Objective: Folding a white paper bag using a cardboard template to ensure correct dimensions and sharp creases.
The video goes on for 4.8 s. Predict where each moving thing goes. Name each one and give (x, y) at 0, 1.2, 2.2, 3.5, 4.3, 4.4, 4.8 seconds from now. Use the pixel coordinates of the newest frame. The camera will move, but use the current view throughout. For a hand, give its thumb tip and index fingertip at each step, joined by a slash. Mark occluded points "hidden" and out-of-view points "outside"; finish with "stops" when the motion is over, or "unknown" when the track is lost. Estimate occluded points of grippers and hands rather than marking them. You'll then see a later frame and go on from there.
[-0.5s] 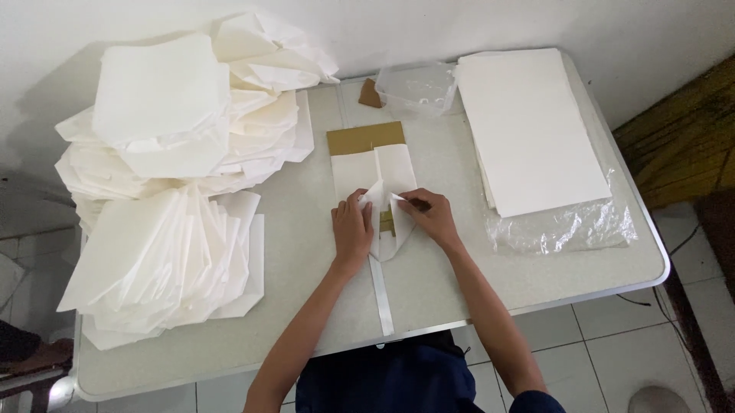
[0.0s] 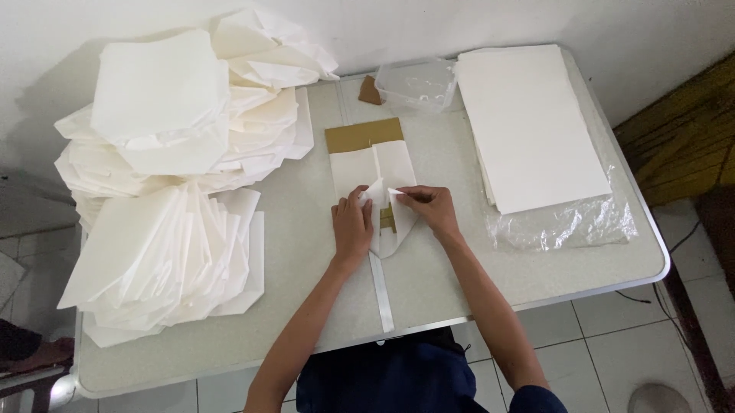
left hand: (369, 199)/(367, 188) (334, 238)/(329, 204) (404, 201)/(389, 166) (380, 164)/(383, 150) (392, 166)/(409, 155) (398, 165)/(412, 153) (400, 167)/(412, 150)
right hand: (395, 195)/(398, 190) (433, 218)/(454, 184) (450, 195)/(453, 189) (388, 196)/(382, 171) (375, 197)/(398, 164) (374, 200)/(399, 165) (389, 214)/(398, 184)

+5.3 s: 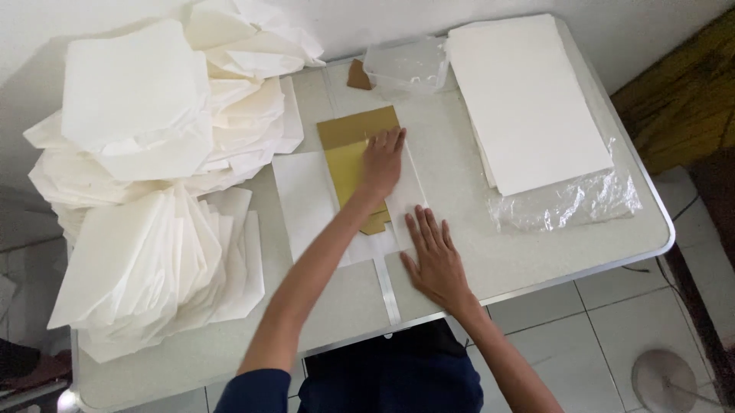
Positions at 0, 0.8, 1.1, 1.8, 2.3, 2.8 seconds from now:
left hand: (398, 153)/(403, 134) (430, 146)/(400, 118) (434, 129)/(392, 112) (414, 169)/(405, 139) (417, 171)/(411, 141) (396, 158)/(397, 132)
right hand: (402, 252)/(405, 215) (391, 261)/(406, 216) (393, 262)/(407, 216) (398, 257)/(404, 221) (434, 220)/(435, 217) (407, 177)/(425, 162)

